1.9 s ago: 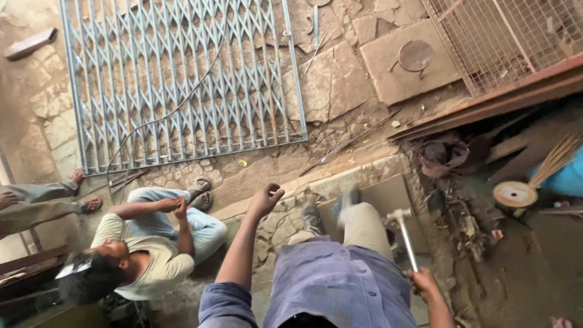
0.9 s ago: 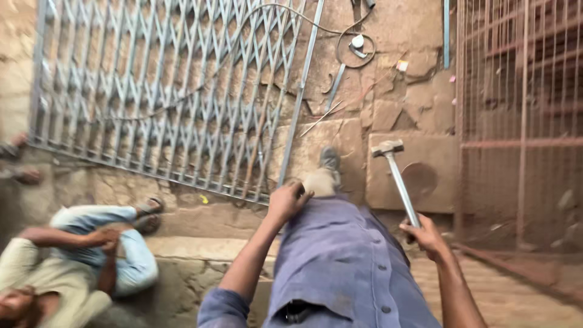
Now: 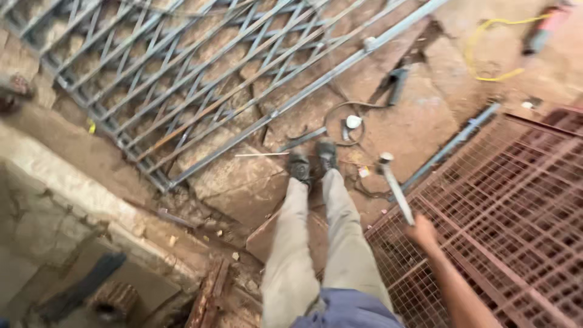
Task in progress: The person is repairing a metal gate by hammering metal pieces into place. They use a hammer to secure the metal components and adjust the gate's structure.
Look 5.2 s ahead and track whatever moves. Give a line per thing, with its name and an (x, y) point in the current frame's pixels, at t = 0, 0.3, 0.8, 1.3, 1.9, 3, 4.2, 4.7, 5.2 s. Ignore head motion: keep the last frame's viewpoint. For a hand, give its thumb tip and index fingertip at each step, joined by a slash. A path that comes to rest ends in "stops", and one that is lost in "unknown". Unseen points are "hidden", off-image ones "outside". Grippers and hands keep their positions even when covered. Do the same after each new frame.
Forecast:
steel-handled hammer: (396, 190) (439, 146) (406, 128) hidden hidden hidden hidden hidden hidden
collapsible metal lattice gate: (200, 68) (200, 68) (200, 68) (200, 68) (281, 87) (282, 50) (292, 91) (288, 91) (305, 95)
left hand: (267, 287)/(261, 286) (292, 224)/(284, 224) (302, 132)/(282, 110) (313, 131)/(293, 112) (307, 113)/(289, 111) (301, 124)/(292, 113) (302, 135)/(287, 124) (269, 147)/(265, 143) (281, 150)/(275, 142)
right hand: (398, 221)/(408, 202) (456, 171)/(453, 151) (376, 73)/(380, 62) (344, 47)/(347, 40) (356, 57)/(361, 53) (366, 60)/(360, 50) unknown

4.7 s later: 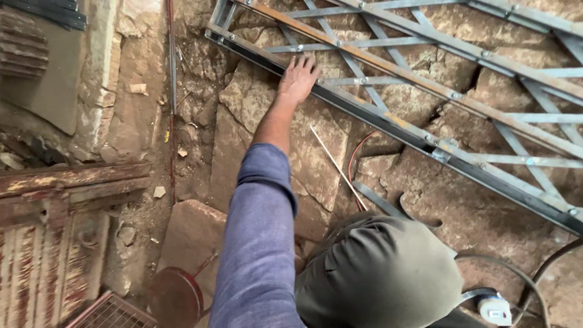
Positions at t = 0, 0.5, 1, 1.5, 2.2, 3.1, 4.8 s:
collapsible metal lattice gate: (428, 77) (459, 87) (480, 83) (543, 30) outside outside outside
left hand: (312, 77)/(316, 66) (313, 102)/(324, 85) (342, 127)/(355, 81) (404, 147)/(416, 129) (439, 145)/(435, 127) outside outside/(476, 318)

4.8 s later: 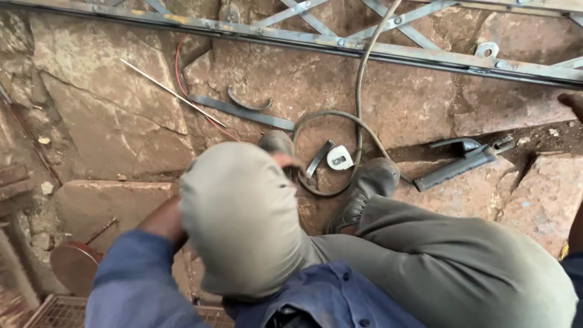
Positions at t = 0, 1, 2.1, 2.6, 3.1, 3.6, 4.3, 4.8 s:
curved metal handle with bent ends: (319, 158) (322, 103) outside outside outside outside outside outside
grey welding cable: (363, 68) (363, 68) (363, 68) (423, 55) (422, 44) stops
left hand: (283, 200)/(297, 185) (311, 99)/(315, 97) outside outside outside outside (306, 1)/outside (305, 5)/outside
right hand: (529, 105)/(555, 80) (368, 106)/(353, 92) (385, 31)/(384, 7) (391, 99)/(407, 105) (346, 155)/(361, 125) (347, 152)/(363, 123) stops

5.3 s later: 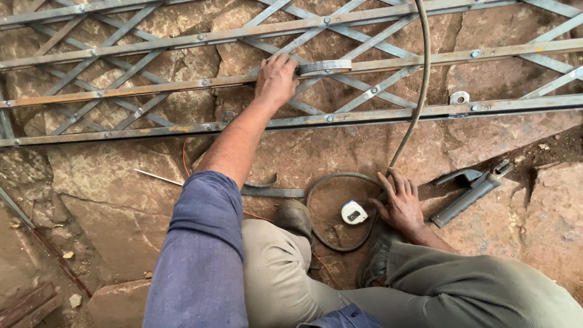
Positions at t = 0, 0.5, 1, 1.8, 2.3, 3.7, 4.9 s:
collapsible metal lattice gate: (282, 64) (291, 56) (291, 30) (264, 68) (270, 78) stops
curved metal handle with bent ends: (323, 67) (319, 74) (326, 81) (337, 86) (341, 63) (340, 52) (338, 67)
left hand: (294, 85)/(294, 69) (288, 76)/(268, 48) (309, 91)/(280, 61) (314, 96)/(284, 67) (302, 152)/(294, 110) (376, 235)/(388, 205) (368, 248)/(385, 215)
right hand: (373, 201)/(381, 173) (375, 116)/(380, 75) (353, 117)/(349, 77) (363, 114)/(366, 72) (366, 82)/(368, 48) (339, 49)/(337, 50) (355, 77)/(351, 76)

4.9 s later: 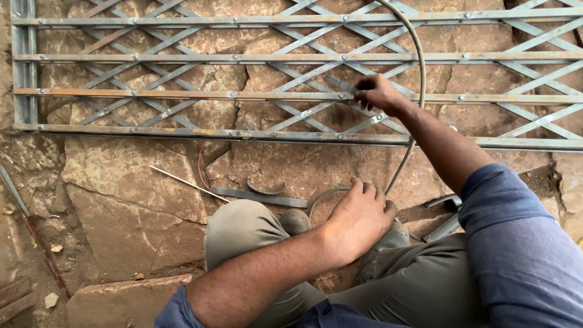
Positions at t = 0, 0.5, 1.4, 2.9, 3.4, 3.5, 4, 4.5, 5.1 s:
curved metal handle with bent ends: (342, 86) (337, 92) (340, 92) (342, 94) (334, 93) (326, 78) (309, 84) (312, 81) (316, 81)
left hand: (368, 229)/(385, 198) (368, 230)/(385, 198) (362, 239)/(387, 198) (372, 256)/(389, 225) (374, 255)/(392, 225) (376, 251)/(391, 223) (377, 249)/(386, 228) (370, 254)/(387, 226) (370, 254)/(388, 224)
right hand: (356, 94)/(353, 94) (355, 96)/(351, 87) (364, 99)/(362, 89) (363, 100)/(368, 95) (349, 95)/(348, 89) (339, 93)/(336, 83) (309, 103)/(304, 95) (309, 102)/(306, 96) (314, 97)/(300, 92)

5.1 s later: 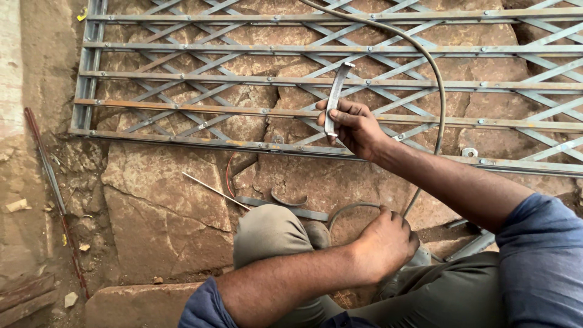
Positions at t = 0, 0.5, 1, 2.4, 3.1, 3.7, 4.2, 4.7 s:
steel-handled hammer: hidden hidden hidden (409, 199) (374, 185) (382, 185) (395, 190) (406, 184)
curved metal handle with bent ends: (335, 97) (346, 98) (430, 141) (355, 172) (349, 167) (343, 170) stops
left hand: (385, 265)/(404, 235) (352, 151)/(348, 96) (418, 145)/(409, 143) (352, 169)/(358, 155) (341, 167)/(343, 153) (342, 173)/(335, 169) (345, 174)/(336, 173) (343, 171)/(335, 174)
right hand: (333, 110)/(320, 106) (348, 110)/(340, 120) (514, 228)/(502, 220) (417, 221)/(420, 225) (387, 204)/(395, 209) (392, 202)/(399, 208) (401, 205)/(403, 207) (410, 202)/(409, 203)

